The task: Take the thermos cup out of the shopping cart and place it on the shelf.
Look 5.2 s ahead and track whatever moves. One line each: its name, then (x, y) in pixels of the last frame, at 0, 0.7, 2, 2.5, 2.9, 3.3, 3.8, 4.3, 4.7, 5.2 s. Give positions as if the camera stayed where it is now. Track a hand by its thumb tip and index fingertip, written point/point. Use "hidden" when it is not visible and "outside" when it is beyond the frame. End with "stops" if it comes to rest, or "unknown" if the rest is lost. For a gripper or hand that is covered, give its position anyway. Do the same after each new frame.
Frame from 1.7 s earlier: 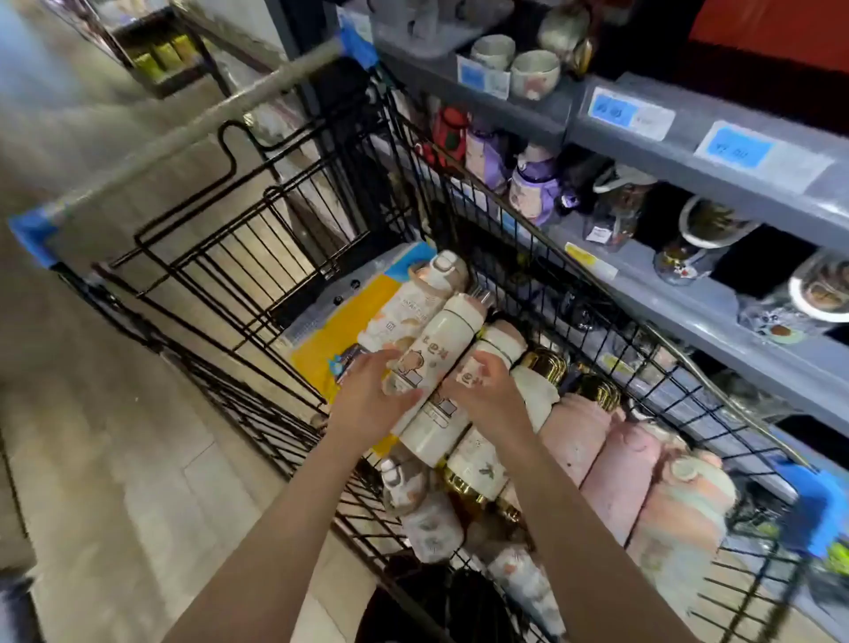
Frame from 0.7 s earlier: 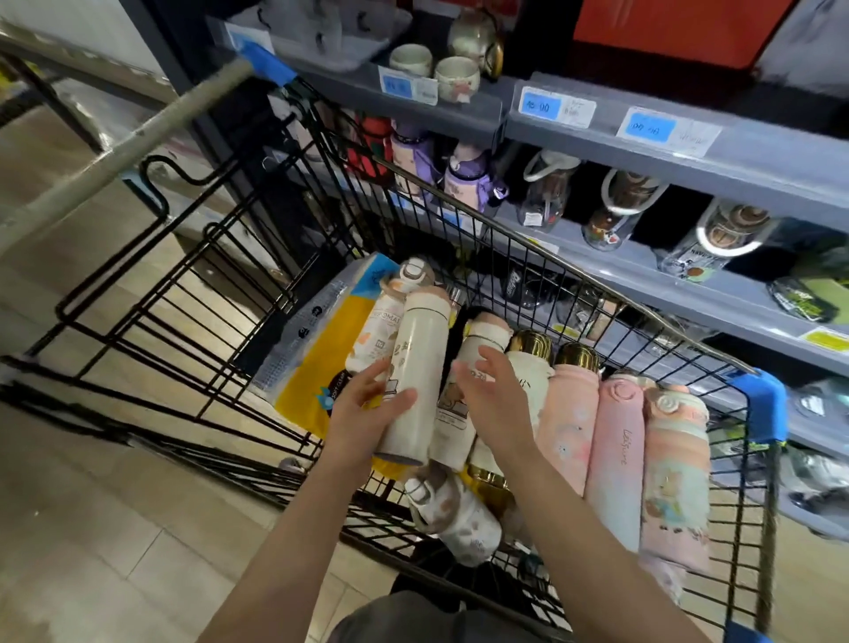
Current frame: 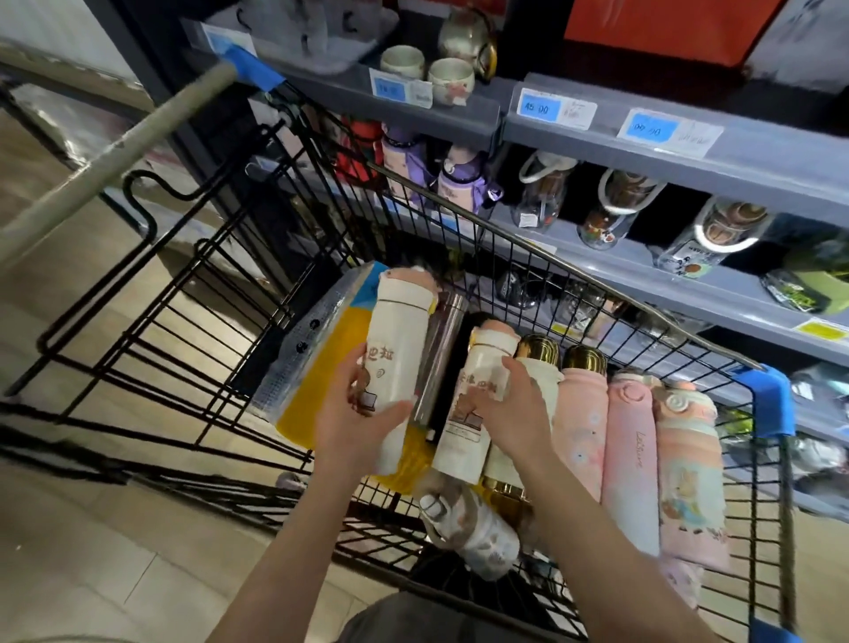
cream cartoon thermos with peach lid: (391, 365) (358, 346) outside outside outside outside outside outside outside outside
cream cartoon thermos with peach lid: (476, 400) (460, 392) outside outside outside outside outside outside outside outside
left hand: (412, 403)/(369, 343) (371, 408)/(331, 346) (827, 470)/(771, 405) outside outside outside outside outside outside outside
right hand: (469, 385)/(498, 354) (438, 398)/(477, 350) outside outside outside outside outside outside outside outside

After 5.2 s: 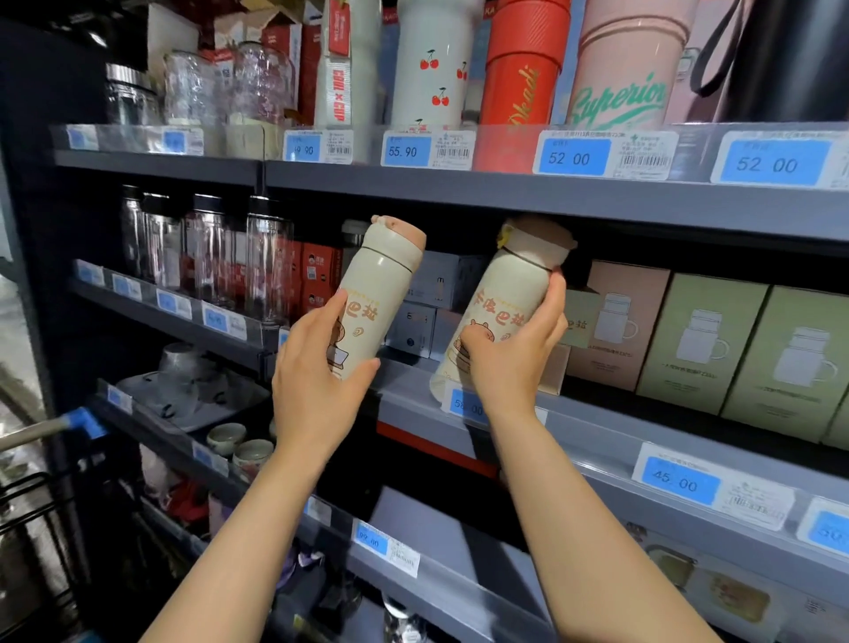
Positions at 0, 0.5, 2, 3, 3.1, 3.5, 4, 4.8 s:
cream cartoon thermos with peach lid: (370, 302) (361, 321) (432, 275) (354, 283) stops
cream cartoon thermos with peach lid: (500, 316) (467, 310) (513, 307) (433, 300) stops
left hand: (373, 360)/(340, 288) (373, 374)/(334, 309) (417, 319)/(414, 268) (373, 316)/(333, 246) (373, 317)/(331, 248) (327, 334)/(304, 294) (349, 394)/(345, 370) outside
right hand: (473, 334)/(549, 272) (445, 328)/(482, 262) (482, 354)/(519, 277) (415, 333)/(458, 260) (411, 333)/(455, 261) (402, 338)/(461, 265) (439, 379)/(488, 304) outside

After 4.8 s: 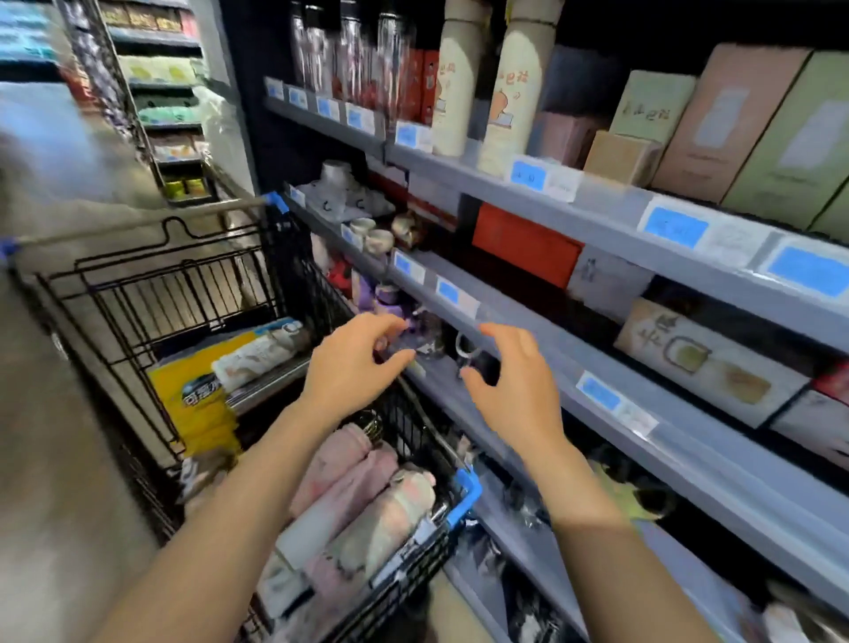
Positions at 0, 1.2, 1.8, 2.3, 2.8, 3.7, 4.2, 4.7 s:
white floral thermos with gold cap: hidden (298, 459) (288, 433) (277, 439) (235, 461) (212, 458) (254, 408) (452, 314)
pink floral thermos with gold cap: (334, 457) (293, 490) (298, 491) (310, 491) (286, 489) (271, 486) (301, 436) (513, 352)
left hand: (410, 351)/(407, 326) (302, 479)/(286, 440) (296, 447)/(281, 417) (289, 461)/(250, 430) (255, 486)/(205, 459) (229, 487)/(184, 455) (269, 438)/(228, 401) (474, 341)/(433, 287)
right hand: (465, 365)/(478, 324) (337, 482)/(340, 450) (344, 487)/(351, 456) (329, 492)/(354, 443) (304, 468)/(312, 422) (251, 501)/(302, 443) (297, 468)/(343, 396) (510, 376)/(596, 272)

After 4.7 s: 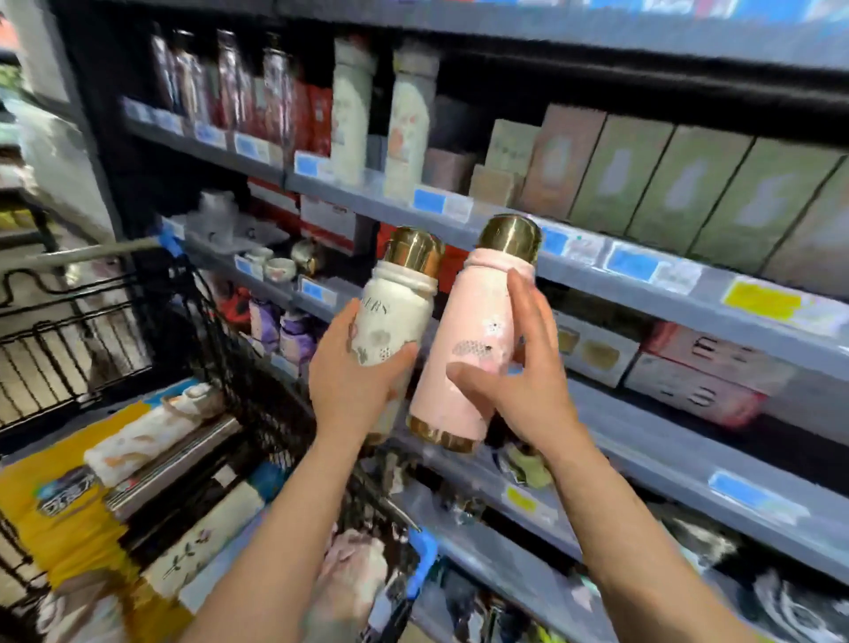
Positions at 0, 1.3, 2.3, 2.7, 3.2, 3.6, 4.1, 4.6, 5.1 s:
white floral thermos with gold cap: (391, 325) (581, 145) (497, 143) (493, 138) (479, 138) stops
pink floral thermos with gold cap: (474, 337) (689, 177) (604, 162) (574, 153) (566, 151) (566, 152) (566, 155) (574, 155) (574, 155)
left hand: (416, 345)/(370, 303) (584, 176)/(579, 117) (524, 154)/(470, 115) (517, 165)/(471, 114) (500, 162)/(457, 113) (500, 169)/(457, 112) (502, 172)/(461, 115) (528, 184)/(520, 154) (507, 345)/(484, 321)
right hand: (452, 368)/(508, 275) (672, 156)/(783, 131) (563, 178)/(632, 108) (543, 183)/(581, 104) (531, 181)/(569, 106) (527, 188)/(578, 109) (535, 198)/(599, 123) (565, 217)/(627, 154) (552, 341)/(571, 296)

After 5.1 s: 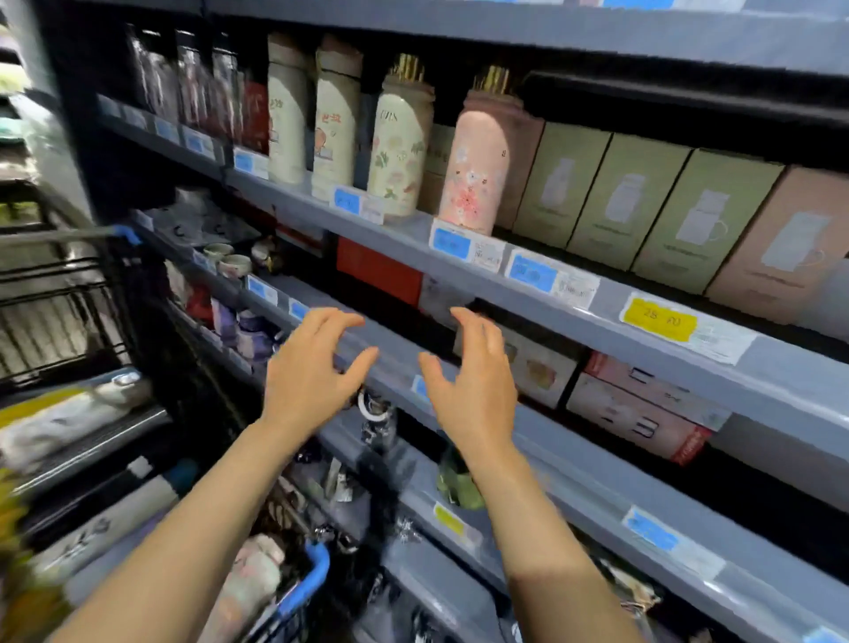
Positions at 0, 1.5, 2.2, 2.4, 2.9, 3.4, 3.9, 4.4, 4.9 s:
pink gradient flip-lid thermos: hidden (163, 556) (84, 537) (44, 530) (54, 531) (87, 462) (285, 336) (612, 205) (668, 155)
peach rabbit-print thermos: (245, 587) (164, 620) (159, 621) (156, 612) (138, 605) (134, 513) (329, 457) (802, 326) (842, 228)
left hand: (374, 349)/(363, 323) (170, 603)/(155, 554) (87, 595)/(74, 527) (46, 592)/(49, 532) (58, 600)/(56, 529) (125, 518)/(118, 456) (328, 391)/(301, 304) (568, 268)/(598, 167) (636, 220)/(675, 136)
right hand: (425, 348)/(454, 301) (226, 596)/(244, 547) (143, 630)/(219, 569) outside/(198, 569) outside/(208, 561) (155, 541)/(229, 466) (351, 453)/(430, 356) (713, 313)/outside (796, 206)/outside

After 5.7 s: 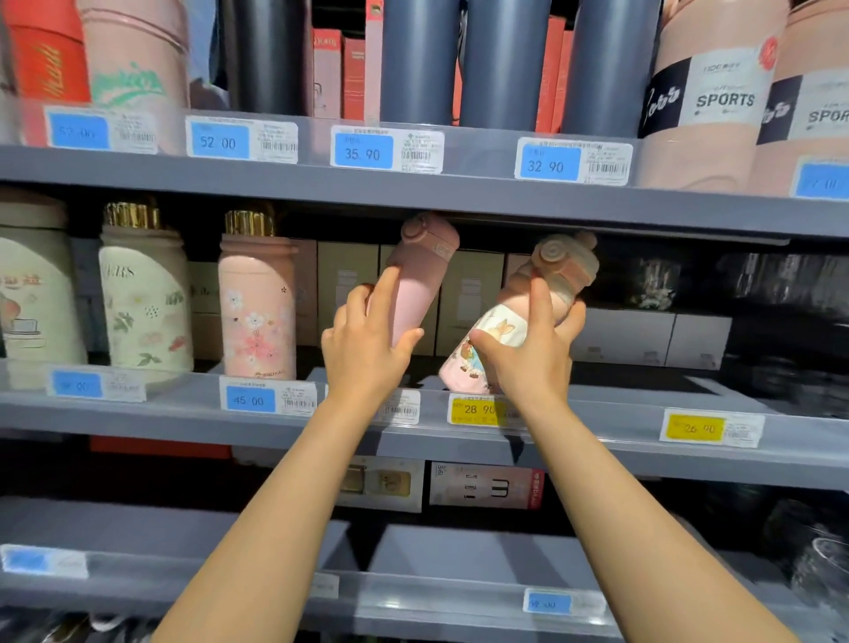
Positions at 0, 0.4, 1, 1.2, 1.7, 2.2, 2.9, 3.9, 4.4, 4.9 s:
pink gradient flip-lid thermos: (405, 292) (360, 298) (353, 297) (354, 299) (358, 299) (365, 303) (377, 322) hidden hidden hidden
peach rabbit-print thermos: (517, 318) (491, 314) (470, 314) (469, 314) (474, 313) (477, 314) (494, 334) hidden hidden hidden
left hand: (416, 326)/(387, 267) (384, 325)/(339, 267) (390, 329)/(336, 275) (384, 343)/(335, 281) (386, 343)/(337, 282) (382, 347)/(336, 283) outside/(254, 626) unknown
right hand: (474, 331)/(532, 276) (451, 338)/(488, 269) (439, 351)/(459, 272) (444, 358)/(470, 272) (452, 360)/(485, 280) (447, 363)/(512, 290) (420, 541)/(416, 502) unknown

